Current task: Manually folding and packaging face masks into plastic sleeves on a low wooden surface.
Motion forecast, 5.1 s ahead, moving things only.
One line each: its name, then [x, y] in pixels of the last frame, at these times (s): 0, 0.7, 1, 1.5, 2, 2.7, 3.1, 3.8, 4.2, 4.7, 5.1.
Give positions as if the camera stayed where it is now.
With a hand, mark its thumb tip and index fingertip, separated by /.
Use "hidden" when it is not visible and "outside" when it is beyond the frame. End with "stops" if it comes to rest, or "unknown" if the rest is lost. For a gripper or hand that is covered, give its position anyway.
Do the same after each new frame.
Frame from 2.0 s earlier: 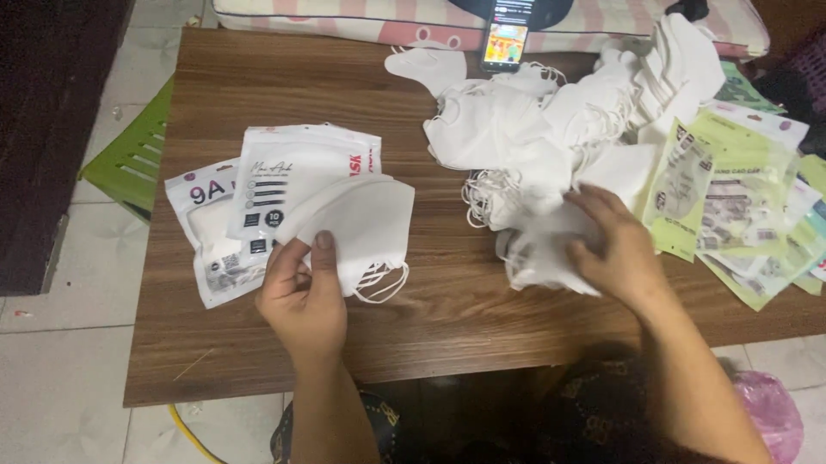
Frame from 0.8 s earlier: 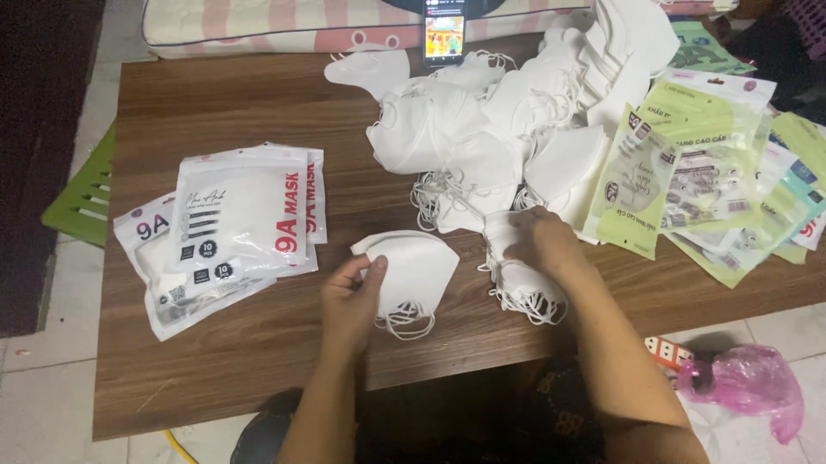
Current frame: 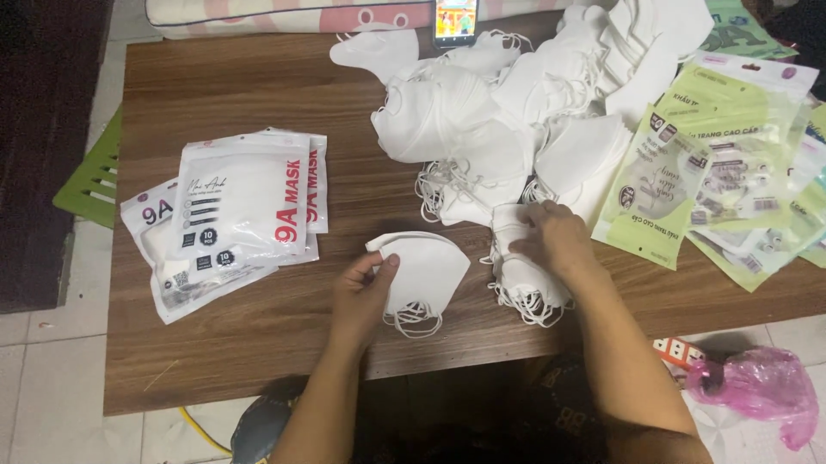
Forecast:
small stack of white folded masks: [423, 268] [424, 271] [424, 271] [424, 271] [426, 269] [429, 270] [430, 270] [439, 274] [439, 274] [439, 283] [427, 277]
white folded face mask: hidden hidden [521, 256] [527, 253] [507, 283] [456, 298] [446, 293] [450, 287] [449, 285] [443, 285] hidden
white folded face mask: hidden hidden hidden hidden hidden hidden hidden hidden [524, 250] [517, 269] [464, 297]
left hand: [393, 261]/[394, 258] [394, 262]/[396, 259] [395, 264]/[396, 260] [394, 263]/[397, 260] [398, 266]/[400, 262] [422, 279]/[432, 281] [420, 277]/[425, 273] [418, 272]/[423, 274] [418, 272]/[421, 271] [418, 272]/[421, 270] [425, 277]/[429, 278]
right hand: [515, 249]/[524, 222] [517, 247]/[521, 231] [515, 247]/[518, 237] [531, 232]/[529, 221] [505, 259]/[501, 248] [453, 272]/[450, 265] [470, 263]/[468, 250] [530, 246]/[530, 231] [533, 240]/[534, 229] [512, 264]/[512, 249] [459, 283]/[458, 275]

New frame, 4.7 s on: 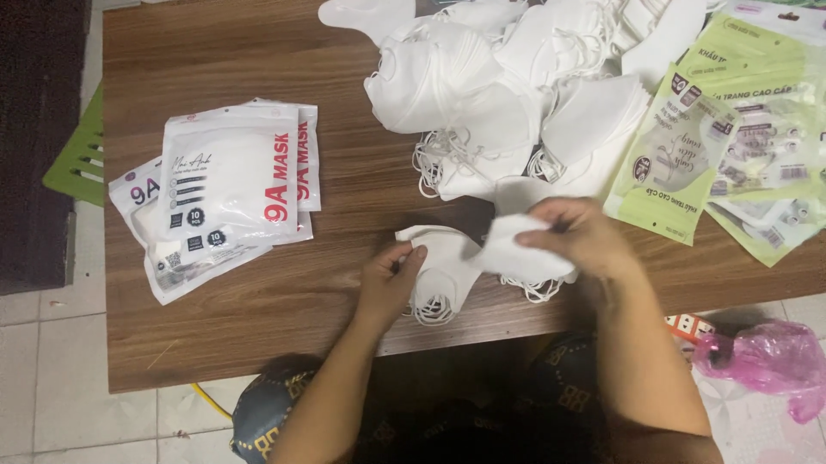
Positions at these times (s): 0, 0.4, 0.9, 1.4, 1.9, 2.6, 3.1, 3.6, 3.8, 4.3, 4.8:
small stack of white folded masks: [441, 264] [428, 259] [437, 256] [445, 259] [446, 259] [437, 260] [423, 243] [437, 251] [406, 239] [395, 235] [420, 246]
white folded face mask: [523, 250] [467, 280] [458, 278] [456, 265] [455, 265] [440, 262] hidden hidden hidden hidden hidden
white folded face mask: hidden hidden hidden hidden [529, 227] [498, 267] [461, 269] [446, 258] [408, 238] [398, 233] [422, 246]
left hand: [419, 253]/[422, 251] [425, 258]/[431, 259] [431, 261]/[434, 259] [429, 252]/[429, 248] [430, 246]/[427, 243] [426, 246]/[431, 238] [425, 250]/[432, 241] [418, 250]/[421, 239] [360, 232]/[362, 221] [348, 227]/[352, 218] [380, 237]/[381, 229]
right hand: [518, 245]/[518, 229] [462, 265]/[461, 256] [469, 259]/[466, 243] [534, 225]/[537, 202] [530, 225]/[535, 209] [500, 249]/[500, 226] [465, 251]/[470, 238] [471, 231]/[472, 222] [456, 241]/[460, 224] [444, 266]/[447, 239] [544, 222]/[545, 193]

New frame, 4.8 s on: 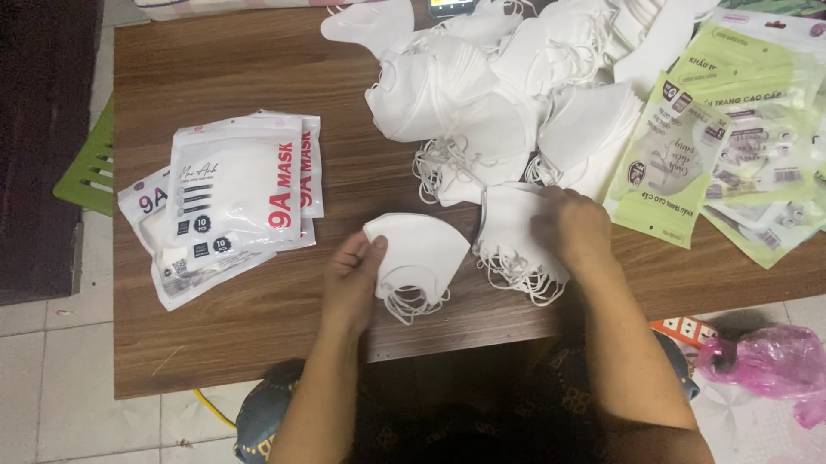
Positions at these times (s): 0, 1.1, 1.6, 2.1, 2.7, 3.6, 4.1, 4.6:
small stack of white folded masks: [419, 250] [424, 256] [410, 257] [422, 262] [432, 262] [438, 262] stops
white folded face mask: [516, 227] [522, 228] [465, 255] [447, 267] stops
left hand: [380, 242]/[382, 234] [397, 244]/[399, 237] [408, 245]/[411, 237] [407, 248]/[412, 240] [410, 253]/[397, 223] [423, 264]/[430, 249] stops
right hand: [542, 226]/[542, 199] [541, 210]/[545, 201] [488, 230]/[488, 223] [469, 244]/[466, 238] [436, 270]/[447, 232] [511, 234]/[524, 196] [510, 236]/[522, 198] [510, 236]/[521, 214]

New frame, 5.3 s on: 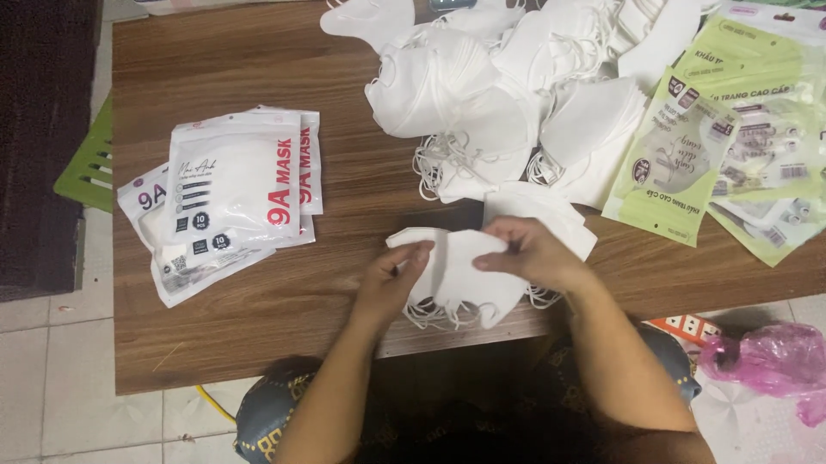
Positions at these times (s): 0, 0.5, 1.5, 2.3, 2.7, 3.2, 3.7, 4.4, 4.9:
white folded face mask: [478, 271] [449, 271] [436, 263] [437, 262] [436, 261] [435, 261] [434, 259] hidden hidden
white folded face mask: hidden hidden hidden hidden [514, 234] [518, 221] [517, 222] [465, 275] [452, 278]
left hand: [426, 255]/[432, 248] [421, 260]/[423, 253] [414, 253]/[417, 246] [412, 252]/[416, 246] [412, 251]/[417, 246] [412, 251]/[414, 246] [408, 247]/[412, 241] [418, 256]/[423, 251] [426, 257]/[432, 253]
right hand: [481, 263]/[477, 248] [462, 254]/[464, 238] [515, 236]/[530, 210] [519, 235]/[530, 203] [517, 235]/[528, 205] [539, 208]/[538, 189] [546, 197]/[537, 182] [476, 247]/[465, 248] [460, 252]/[454, 252]

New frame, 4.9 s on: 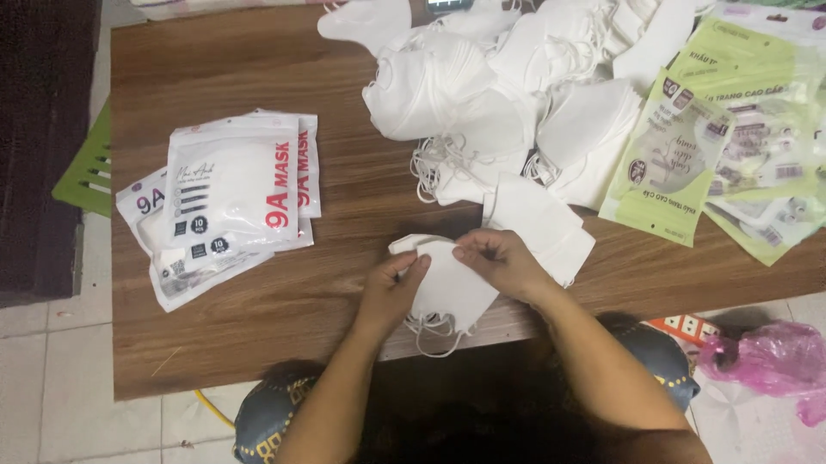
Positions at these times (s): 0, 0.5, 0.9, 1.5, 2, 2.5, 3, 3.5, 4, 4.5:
small stack of white folded masks: [429, 260] [435, 269] [418, 270] [452, 266] [451, 275] [427, 249] [429, 251] [453, 237] [459, 238] [459, 241]
white folded face mask: [452, 281] [444, 278] [424, 277] [452, 265] hidden hidden hidden hidden hidden hidden
white folded face mask: hidden hidden [537, 231] [523, 273] [494, 278] [436, 249] [438, 254] [459, 234] stops
white folded face mask: hidden hidden hidden hidden hidden hidden hidden hidden [540, 235] [549, 217]
left hand: [425, 261]/[431, 257] [412, 266]/[416, 260] [390, 263]/[397, 259] [441, 247]/[446, 243] [463, 256]/[466, 248] [400, 238]/[403, 235] [413, 241]/[419, 237] [417, 221]/[421, 222] [420, 226]/[426, 225] [430, 230]/[432, 225]
right hand: [460, 255]/[453, 255] [522, 208]/[547, 163] [544, 200]/[543, 195] [532, 244]/[524, 235] [499, 253]/[494, 246] [508, 223]/[508, 209] [514, 223]/[521, 175] [519, 218]/[524, 189] [522, 216]/[518, 198] [571, 188]/[569, 175]

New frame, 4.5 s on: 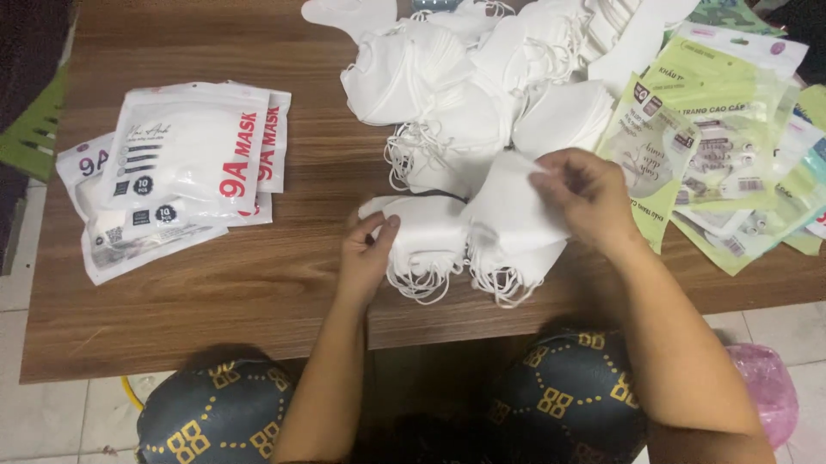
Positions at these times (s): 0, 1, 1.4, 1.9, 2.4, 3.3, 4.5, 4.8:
small stack of white folded masks: [423, 232] [412, 218] stops
white folded face mask: [516, 210] [445, 257] [452, 267] [419, 250] [429, 254] [434, 257] [418, 245] hidden
white folded face mask: hidden hidden hidden hidden [510, 227] [511, 225] [469, 290] [443, 267]
left hand: [395, 220]/[397, 217] [405, 244]/[413, 227] [431, 263]/[439, 251] [390, 248]/[394, 233] [414, 255]/[415, 239] [420, 258]/[420, 242] [421, 266]/[433, 264] [405, 252]/[413, 248]
right hand: [538, 181]/[537, 167] [441, 272]/[450, 198] [457, 250]/[449, 224] [507, 229]/[511, 200] [506, 231]/[513, 203] [515, 229]/[510, 211] [459, 263]/[457, 257] [480, 225]/[470, 217]

